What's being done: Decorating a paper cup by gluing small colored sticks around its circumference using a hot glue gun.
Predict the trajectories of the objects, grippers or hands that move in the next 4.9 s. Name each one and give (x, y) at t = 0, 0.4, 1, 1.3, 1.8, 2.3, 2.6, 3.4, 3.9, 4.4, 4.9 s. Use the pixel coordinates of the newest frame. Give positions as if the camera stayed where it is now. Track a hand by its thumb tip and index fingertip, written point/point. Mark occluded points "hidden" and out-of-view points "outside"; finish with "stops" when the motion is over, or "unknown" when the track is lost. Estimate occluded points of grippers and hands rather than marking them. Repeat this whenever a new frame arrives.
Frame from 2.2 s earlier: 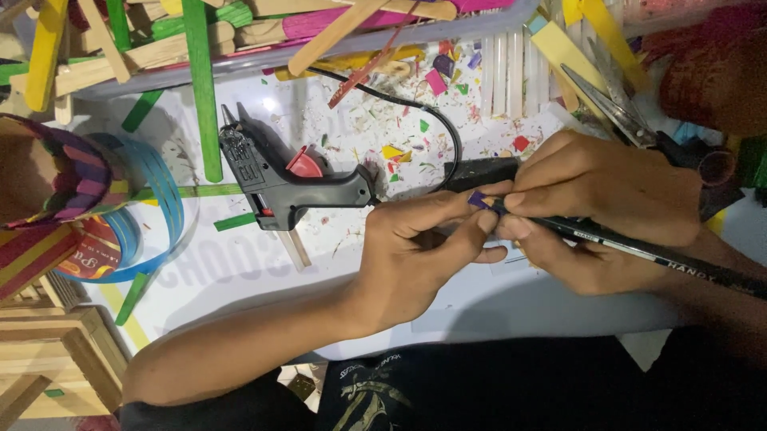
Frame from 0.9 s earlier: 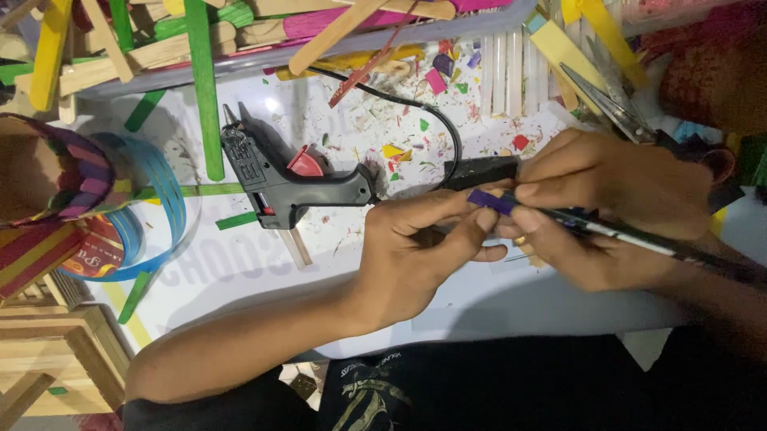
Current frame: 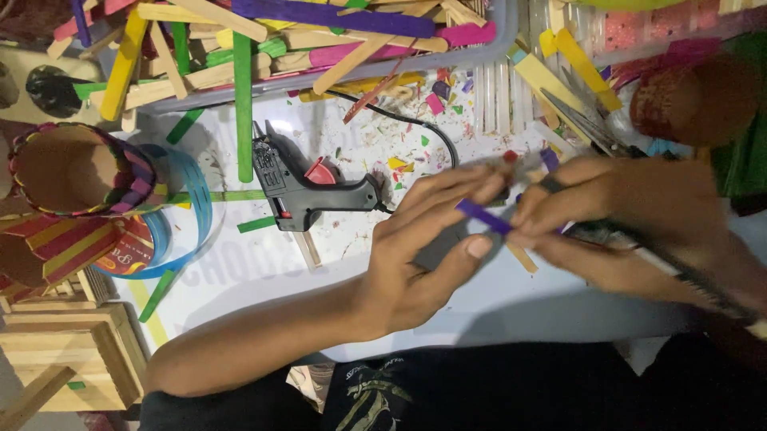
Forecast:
black pencil: (659, 261) (510, 219) (504, 195) stops
narrow purple craft stick: (497, 223) (458, 253) (481, 204) (491, 214) (451, 170) (440, 182) stops
black-handled scissors: (606, 141) (606, 141) (617, 155) (609, 149) (654, 209) (516, 220) (499, 213) (488, 209) stops
left hand: (486, 237)/(493, 192) (457, 258)/(482, 258) (479, 224)/(505, 189) (485, 229)/(514, 194) (438, 191)/(470, 159) (431, 198)/(460, 174) (434, 195)/(458, 179) (443, 189)/(459, 188) (444, 190)/(461, 186) (445, 192)/(465, 190) (444, 193)/(461, 194)
right hand: (526, 251)/(509, 226) (593, 155)/(512, 160) (638, 215)/(627, 141) (622, 220)/(619, 125) (681, 272)/(650, 179) (531, 326)/(506, 220) (526, 323)/(493, 192) (513, 315)/(483, 191) (511, 314)/(484, 197) (521, 314)/(489, 202) (511, 315)/(493, 206)

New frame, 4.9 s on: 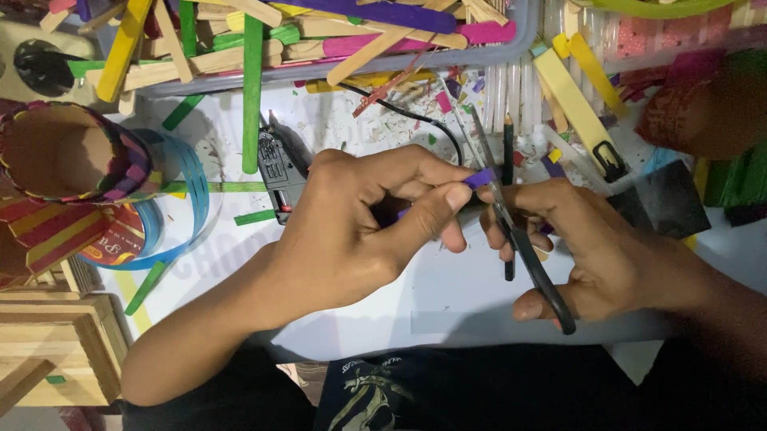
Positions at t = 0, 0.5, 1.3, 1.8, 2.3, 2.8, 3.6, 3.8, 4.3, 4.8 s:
narrow purple craft stick: (463, 186) (461, 180) (466, 186) (467, 186) (462, 145) (467, 150) stops
black-handled scissors: (505, 212) (499, 204) (501, 204) (500, 198) (511, 190) (506, 232) (508, 237) (506, 221) (505, 217) (556, 168)
left hand: (465, 194)/(480, 196) (463, 186)/(477, 191) (469, 193)/(486, 196) (469, 196)/(484, 192) (490, 250)/(486, 151) (491, 273)/(510, 245) (477, 262)/(485, 248) (477, 270)/(490, 209) (491, 210)/(487, 219) (439, 180)/(427, 180)
right hand: (515, 317)/(501, 208) (503, 303)/(481, 185) (502, 310)/(517, 159) (499, 300)/(506, 166) (518, 234)/(524, 196) (542, 229)/(490, 238) (548, 256)/(558, 236) (560, 256)/(557, 228) (554, 270)/(555, 218) (599, 236)/(595, 210)

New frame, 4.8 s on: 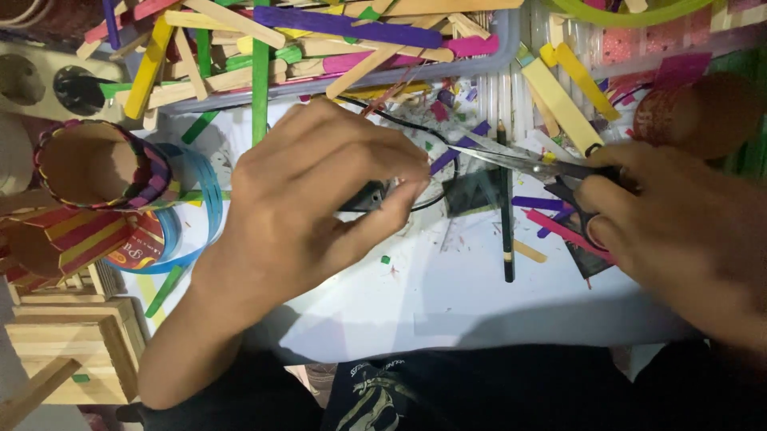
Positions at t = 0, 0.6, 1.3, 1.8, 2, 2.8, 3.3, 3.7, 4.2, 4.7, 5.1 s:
black hot glue gun: (360, 198) (360, 198) (360, 198) (360, 198) (360, 198) (360, 198) (317, 221) (443, 345) (576, 274) (576, 287) (570, 281)
small purple stick piece: hidden (497, 232) (528, 114) (510, 59) (511, 62) (512, 54) stops
red paper coffee cup with yellow-green trim: hidden hidden hidden outside outside (294, 17) (276, 41) (286, 103) (367, 188) (376, 188) (380, 185)
left hand: (423, 178)/(413, 179) (482, 237)/(487, 230) (357, 161)/(358, 154) (285, 84)/(278, 102) (287, 78)/(267, 93) unknown
right hand: (596, 236)/(592, 211) (506, 262)/(500, 219) (524, 129)/(534, 112) (511, 65)/(521, 53) (511, 65)/(518, 49) (373, 241)/(355, 190) (401, 206)/(339, 183) (481, 321)/(436, 275) (566, 280)/(542, 272) (576, 296)/(543, 282) (569, 303)/(545, 273)

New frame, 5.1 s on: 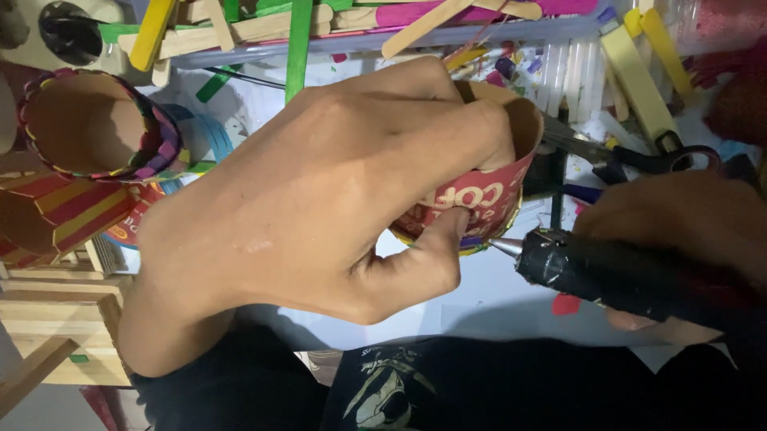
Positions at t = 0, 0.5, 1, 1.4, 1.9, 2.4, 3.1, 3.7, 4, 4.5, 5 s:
black hot glue gun: (626, 281) (623, 272) (617, 266) (617, 265) (617, 262) (614, 258) (614, 258) (628, 263) (622, 255) (613, 250) (727, 283)
red paper coffee cup with yellow-green trim: (477, 171) (479, 166) (479, 167) (479, 166) (479, 164) (475, 164) (474, 164) (472, 164) (471, 164) (465, 164) (433, 115)
left hand: (424, 211)/(457, 185) (420, 205)/(441, 188) (427, 207)/(442, 192) (430, 208)/(446, 188) (427, 202)/(443, 191) (429, 203)/(441, 186) (429, 200)/(435, 186) (440, 200)/(453, 176) (432, 207)/(450, 178) (426, 201)/(443, 177) (434, 154)/(472, 71)
right hand: (613, 302)/(582, 267) (628, 316)/(588, 274) (596, 312)/(582, 248) (606, 309)/(589, 246) (591, 283)/(593, 247) (594, 303)/(587, 248) (583, 292)/(606, 241) (585, 300)/(596, 249) (580, 293)/(571, 245) (579, 294)/(570, 236) (693, 292)/(634, 252)

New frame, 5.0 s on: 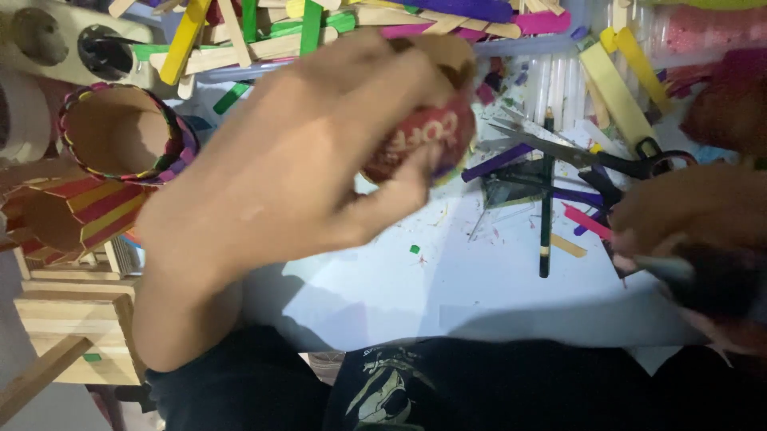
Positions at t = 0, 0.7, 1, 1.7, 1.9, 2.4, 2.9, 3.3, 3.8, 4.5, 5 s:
black hot glue gun: (713, 281) (473, 247) (418, 251) (438, 260) stops
small purple stick piece: (579, 34) (579, 34) (579, 34) (579, 34) (579, 34) (579, 34) (579, 34) (579, 34) (590, 34) (563, 201) (526, 215)
red paper coffee cup with yellow-green trim: (423, 116) (398, 6) (439, 30) (483, 84) (464, 72) (503, 106) (465, 88) (464, 115) (478, 131) (486, 144) (503, 161)
left hand: (424, 150)/(454, 78) (349, 64)/(307, 30) (396, 89)/(365, 71) (463, 137)/(455, 98) (446, 115)/(427, 91) (487, 155)/(484, 117) (457, 136)/(433, 110) (444, 154)/(440, 114) (468, 165)/(474, 120) (476, 175)/(504, 126) (494, 185)/(522, 147)
right hand: (683, 291)/(625, 254) (461, 280)/(452, 221) (454, 239)/(409, 237) (525, 232)/(510, 230) (615, 229)/(596, 206) (501, 209)/(502, 192) (637, 171)/(625, 145) (595, 81)/(616, 31) (589, 45)/(598, 29) (581, 230)/(569, 197) (534, 225)/(535, 210)

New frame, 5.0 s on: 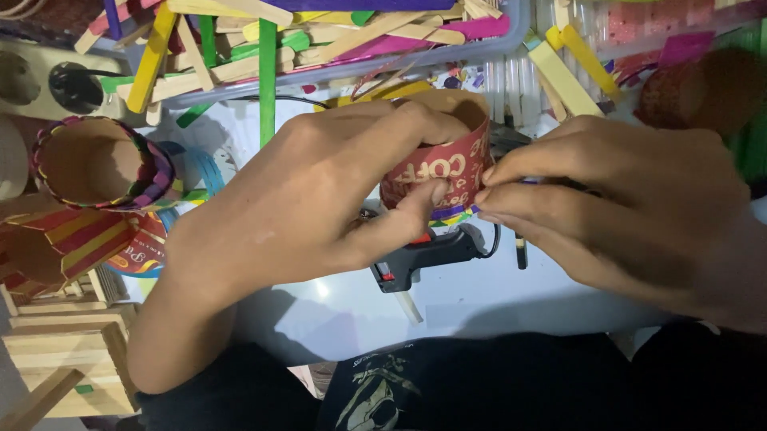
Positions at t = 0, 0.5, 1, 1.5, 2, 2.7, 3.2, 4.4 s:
small purple stick piece: (476, 208) (486, 208) (486, 202) (485, 201) (483, 202) (485, 208) (486, 209) (509, 218)
red paper coffee cup with yellow-green trim: (440, 159) (449, 159) (455, 155) (457, 154) (451, 155) (454, 160) (460, 161) (475, 163)
left hand: (434, 182)/(455, 145) (451, 183)/(473, 139) (457, 182)/(466, 144) (461, 183)/(467, 145) (453, 178)/(466, 138) (454, 179)/(473, 152) (455, 182)/(482, 137) (467, 192)/(500, 133)
right hand: (488, 217)/(484, 203) (496, 225)/(494, 200) (489, 208)/(497, 192) (491, 209)/(495, 185) (525, 233)/(496, 194) (529, 241)/(494, 196) (553, 264)/(494, 210) (544, 260)/(521, 209)

